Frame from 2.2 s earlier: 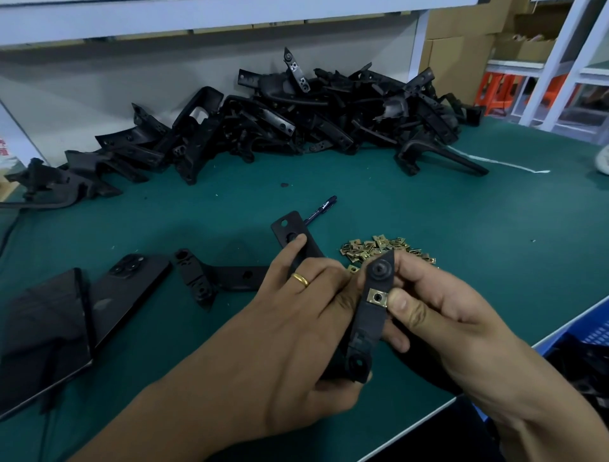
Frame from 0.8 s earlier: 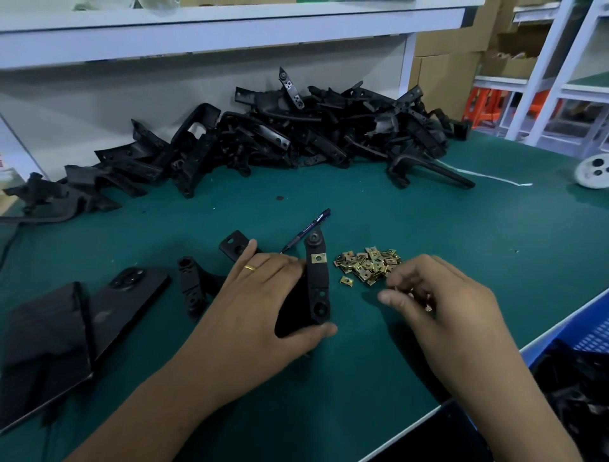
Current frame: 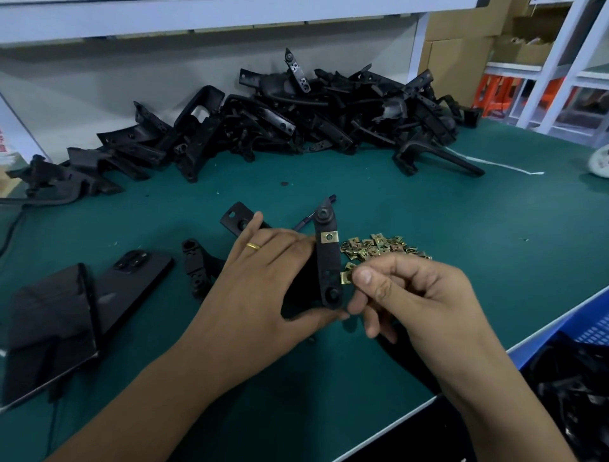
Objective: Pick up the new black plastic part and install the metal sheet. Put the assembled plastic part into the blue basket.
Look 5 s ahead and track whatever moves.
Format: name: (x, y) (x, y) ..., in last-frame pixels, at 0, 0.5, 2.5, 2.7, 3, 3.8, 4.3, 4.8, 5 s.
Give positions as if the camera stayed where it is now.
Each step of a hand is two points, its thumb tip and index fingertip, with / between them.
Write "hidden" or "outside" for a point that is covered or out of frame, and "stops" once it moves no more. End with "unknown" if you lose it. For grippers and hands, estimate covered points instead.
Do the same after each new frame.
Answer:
black plastic handle part: (202, 270) (202, 270) (202, 270) (246, 268) (274, 232) (290, 261) (300, 264) (306, 267) (323, 271)
brass metal clip: (350, 271) (350, 271) (350, 271) (350, 271) (350, 271) (350, 271) (340, 302) (346, 302) (355, 278)
right hand: (360, 269)/(356, 291) (354, 270)/(357, 301) (415, 255)/(411, 264) (426, 254)/(424, 266) (405, 269)/(401, 275) (360, 291)/(350, 261) (351, 307)/(351, 303) (352, 303)/(353, 298) (364, 283)/(368, 280)

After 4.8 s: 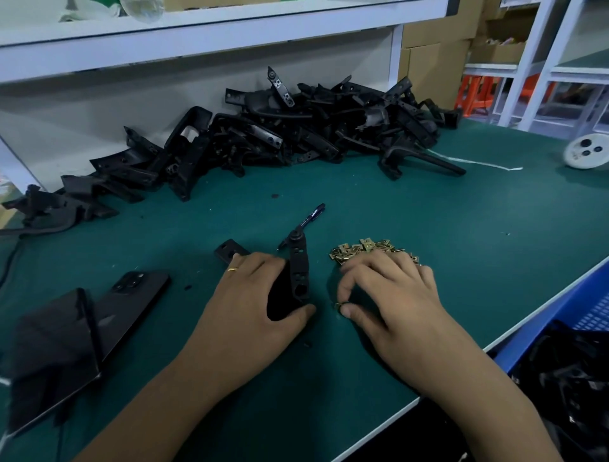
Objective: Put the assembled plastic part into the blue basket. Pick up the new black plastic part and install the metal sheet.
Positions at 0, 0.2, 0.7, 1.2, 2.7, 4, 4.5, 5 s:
black plastic handle part: (290, 276) (305, 279) (321, 283) (324, 284) (285, 275) (291, 271) (304, 277) (305, 277)
brass metal clip: (339, 307) (345, 283) (350, 269) (350, 269) (291, 247) (303, 244) (315, 250) (318, 251)
left hand: (315, 307)/(296, 276) (320, 319)/(305, 267) (326, 329)/(322, 273) (334, 329)/(326, 272) (321, 305)/(291, 280) (324, 310)/(296, 266) (332, 319)/(305, 270) (333, 319)/(306, 269)
right hand: (344, 307)/(344, 302) (352, 287)/(355, 284) (354, 278)/(354, 272) (355, 279)/(354, 272) (379, 275)/(382, 261) (349, 277)/(342, 274) (343, 290)/(337, 288) (348, 292)/(339, 286)

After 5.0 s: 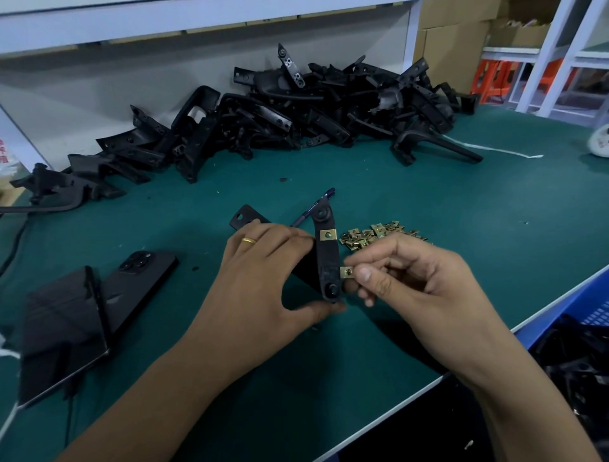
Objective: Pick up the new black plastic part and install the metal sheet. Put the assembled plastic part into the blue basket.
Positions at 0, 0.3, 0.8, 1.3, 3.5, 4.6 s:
black plastic handle part: (318, 258) (321, 258) (321, 259) (338, 271) hidden hidden
brass metal clip: (328, 234) (331, 236) (332, 235) (349, 249) hidden hidden
brass metal clip: (347, 272) (350, 269) (345, 274) (346, 296) hidden hidden
left hand: (343, 303)/(316, 252) (346, 303)/(319, 249) (347, 306)/(322, 249) (363, 322)/(340, 254) unknown
right hand: (361, 275)/(352, 269) (364, 270)/(354, 266) (357, 278)/(350, 271) (360, 306)/(358, 281) unknown

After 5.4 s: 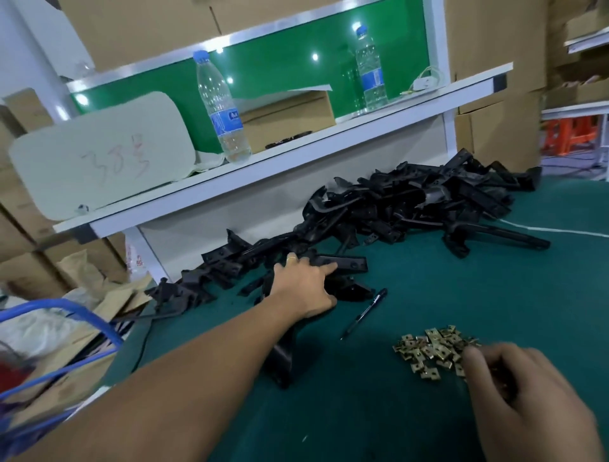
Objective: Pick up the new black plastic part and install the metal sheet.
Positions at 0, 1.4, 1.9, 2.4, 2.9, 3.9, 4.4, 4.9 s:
black plastic handle part: hidden (327, 355) (386, 387) (374, 391) (350, 380) (357, 387) (393, 399) (400, 400)
left hand: (334, 299)/(333, 262) (275, 322)/(289, 322) (338, 382)/(337, 347) (418, 432)/(386, 385) (381, 416)/(365, 375) (394, 432)/(373, 392) outside/(401, 388) outside/(402, 390)
right hand: (457, 347)/(460, 367) (408, 384)/(400, 357) (404, 392)/(430, 385) (424, 388)/(408, 404) (439, 383)/(435, 368) (419, 378)/(415, 365) (419, 366)/(423, 390) (419, 365)/(435, 397)

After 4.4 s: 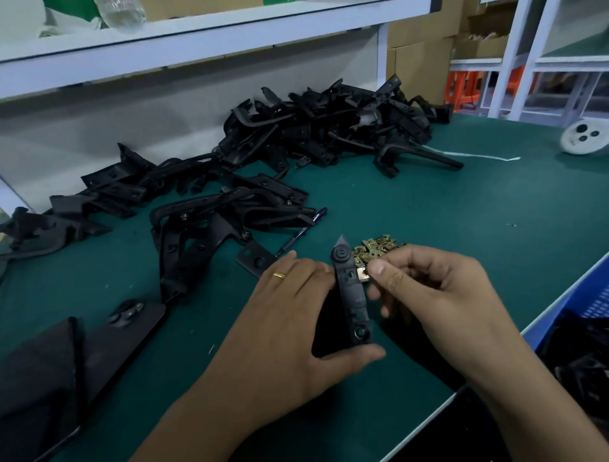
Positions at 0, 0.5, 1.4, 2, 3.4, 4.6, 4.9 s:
black plastic handle part: (343, 300) (349, 300) (317, 292) (317, 290) (318, 280) (333, 285) (330, 285)
brass metal clip: (364, 274) (366, 274) (323, 264) (323, 266) (323, 255) (339, 262) (335, 262)
brass metal clip: hidden hidden hidden hidden (348, 283) (357, 303) (343, 302)
left hand: (387, 349)/(349, 290) (393, 351)/(348, 292) (361, 329)/(328, 297) (355, 330)/(325, 298) (356, 321)/(318, 275) (367, 337)/(337, 276) (365, 332)/(331, 271)
right hand: (373, 263)/(375, 286) (373, 262)/(385, 291) (359, 288)/(365, 274) (357, 291)/(363, 279) (361, 284)/(359, 284) (373, 306)/(361, 292) (356, 300)/(354, 290)

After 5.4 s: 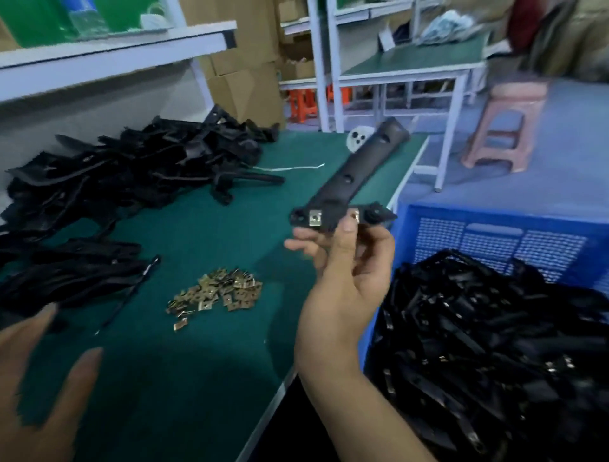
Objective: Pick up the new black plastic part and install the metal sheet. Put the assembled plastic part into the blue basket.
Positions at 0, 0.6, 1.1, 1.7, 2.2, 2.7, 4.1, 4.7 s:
black plastic handle part: outside outside outside outside (30, 388) (79, 361) (102, 375) (96, 387)
brass metal clip: hidden hidden hidden hidden (183, 324) hidden (169, 326) (171, 335)
right hand: (345, 223)/(343, 227) (247, 277)/(249, 279) (229, 304)/(222, 298) (214, 318)/(205, 311) (200, 332)/(197, 319) (200, 337)/(198, 339) (178, 325)/(185, 329) (181, 334)/(179, 326)

